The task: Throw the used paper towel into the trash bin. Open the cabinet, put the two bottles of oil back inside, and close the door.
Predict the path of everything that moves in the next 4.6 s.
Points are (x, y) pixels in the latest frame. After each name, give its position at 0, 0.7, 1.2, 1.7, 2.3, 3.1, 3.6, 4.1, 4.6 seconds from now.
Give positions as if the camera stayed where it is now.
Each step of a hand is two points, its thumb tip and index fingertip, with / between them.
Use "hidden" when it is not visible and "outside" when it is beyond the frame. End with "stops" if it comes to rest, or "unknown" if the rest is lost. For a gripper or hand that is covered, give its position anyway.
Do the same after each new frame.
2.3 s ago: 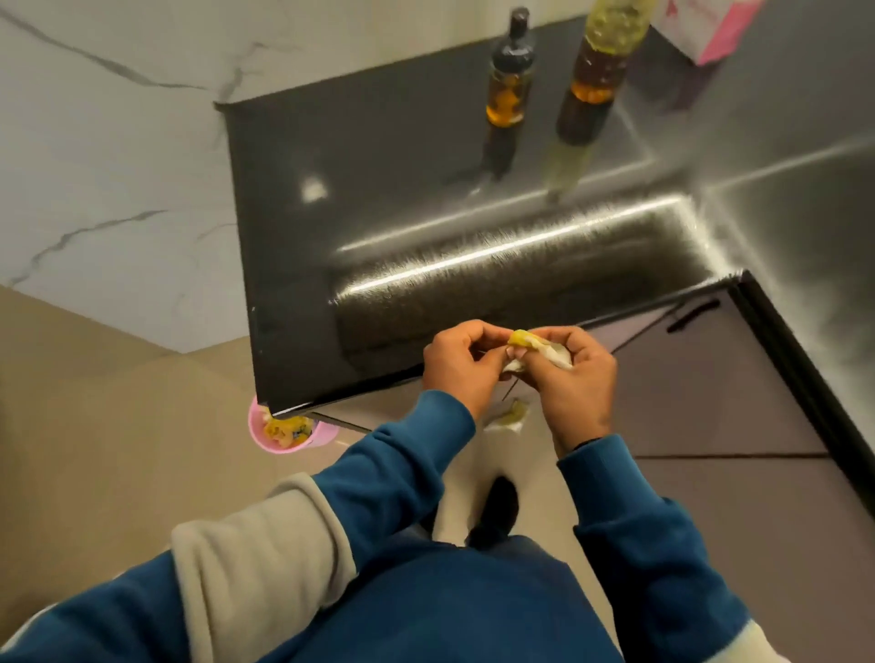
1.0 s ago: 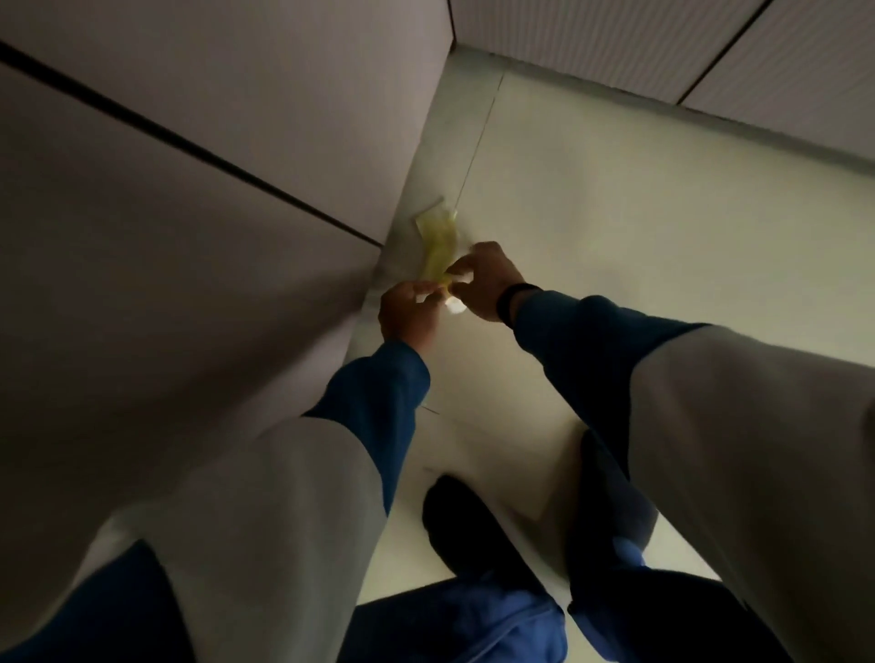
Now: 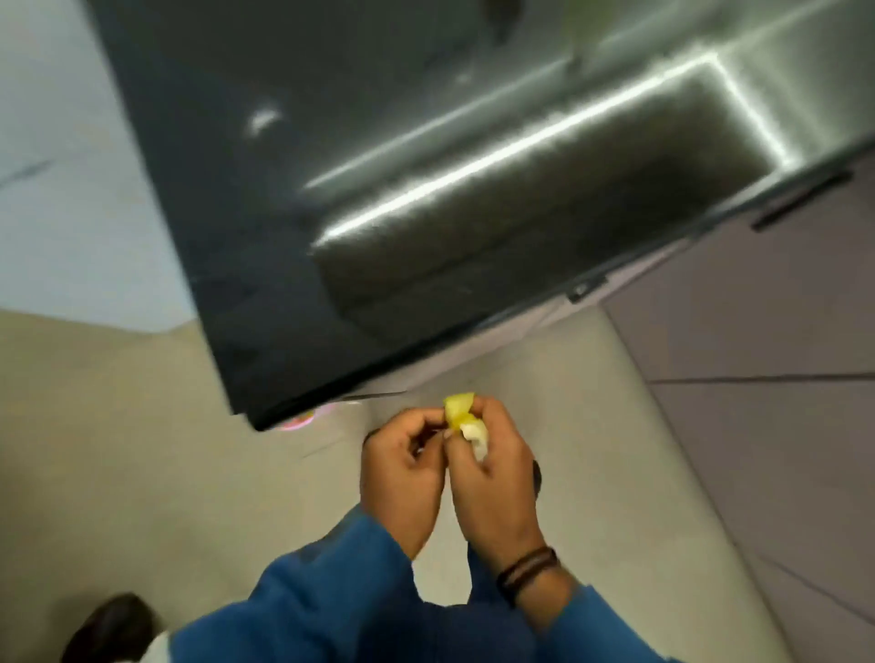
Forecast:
crumpled oil-stained paper towel: (466, 422) (86, 399) (197, 386) (193, 388) hidden hidden hidden hidden hidden
left hand: (444, 442)/(462, 423) (103, 420)/(84, 414) (190, 400)/(186, 391) (188, 402)/(181, 392) (33, 279)/(24, 262) unknown
right hand: (453, 443)/(444, 425) (83, 405)/(87, 379) (202, 393)/(204, 382) (189, 378)/(194, 379) (42, 258)/(31, 263) unknown

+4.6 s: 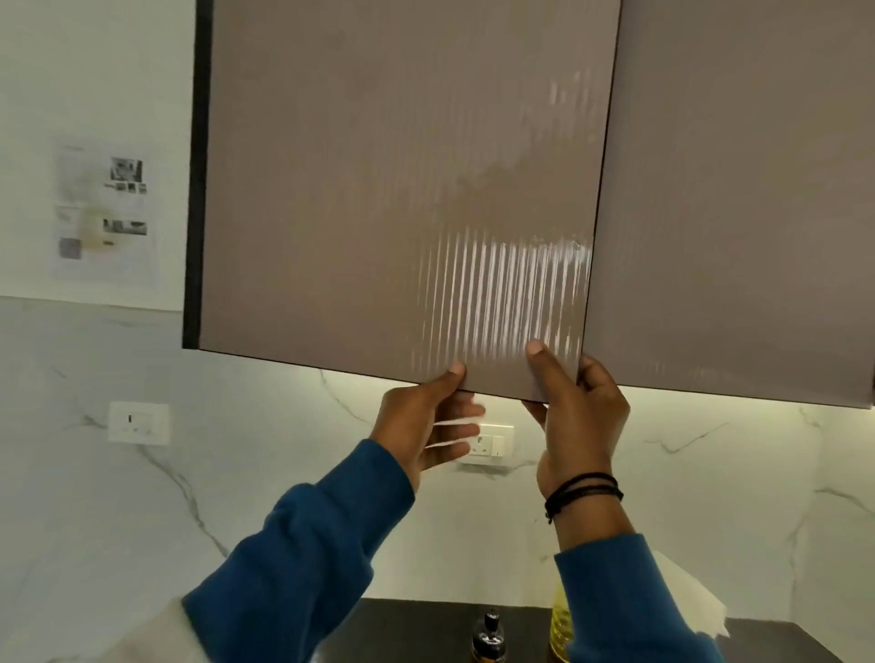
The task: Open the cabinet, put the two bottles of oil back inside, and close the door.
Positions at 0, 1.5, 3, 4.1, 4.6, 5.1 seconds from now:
ribbed mauve cabinet door: (403, 189) outside (262, 326) stops
small oil spray bottle with black cap: (488, 645) hidden hidden (480, 631) (435, 459) (386, 272)

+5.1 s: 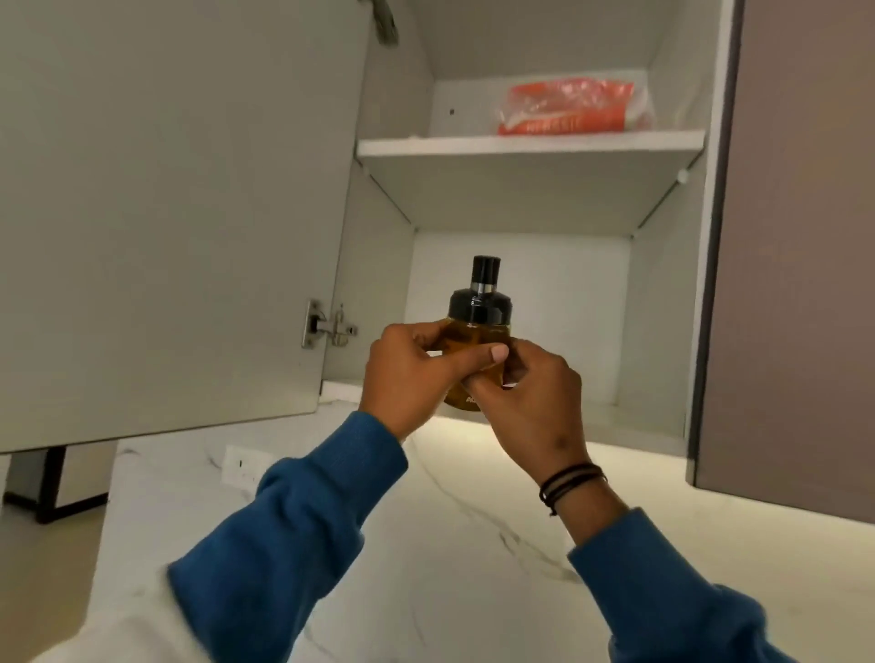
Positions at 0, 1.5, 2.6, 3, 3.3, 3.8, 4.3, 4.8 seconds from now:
small oil spray bottle with black cap: (477, 339) (429, 347) stops
tall oil bottle with red cap: outside outside outside outside outside outside (603, 544) (572, 322)
left hand: (502, 348)/(484, 334) (455, 378)/(452, 360) outside outside outside outside (603, 611)/(551, 534) (567, 355)/(539, 321)
right hand: (463, 359)/(473, 347) (467, 386)/(456, 375) outside outside outside outside (563, 611)/(600, 552) (550, 365)/(576, 342)

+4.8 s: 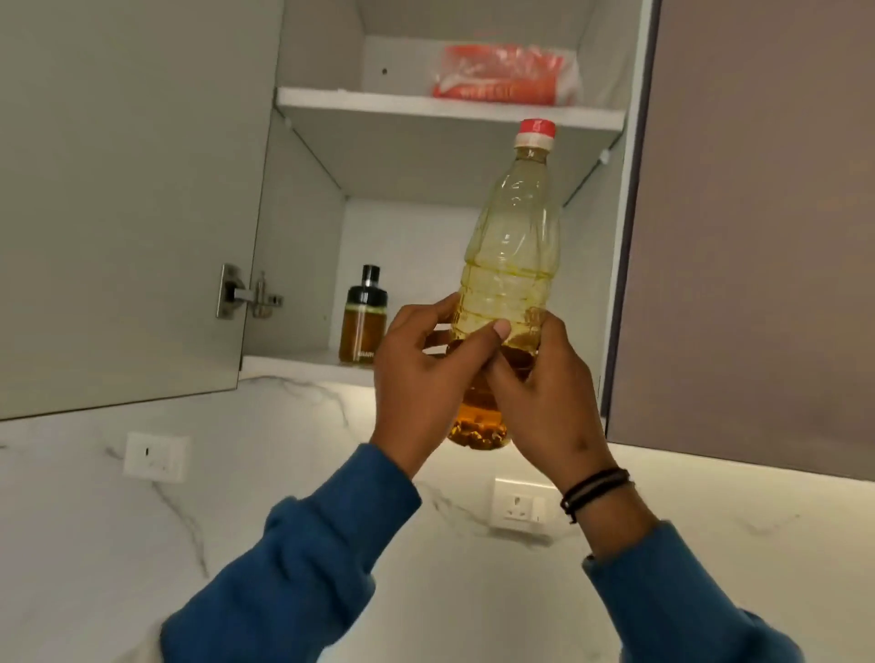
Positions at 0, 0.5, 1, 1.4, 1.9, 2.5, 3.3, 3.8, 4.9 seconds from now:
ribbed mauve cabinet door: (123, 198) (123, 198) (123, 198) (123, 198) (123, 198) outside (273, 69) (426, 120) (425, 162)
tall oil bottle with red cap: (505, 290) (498, 277) (482, 285) (488, 254) hidden hidden hidden hidden hidden
left hand: (499, 322)/(473, 289) (484, 288)/(495, 278) (470, 314)/(464, 303) (410, 294)/(406, 274) outside unknown
right hand: (483, 332)/(508, 311) (485, 300)/(511, 292) (476, 324)/(498, 326) (434, 265)/(452, 263) outside unknown

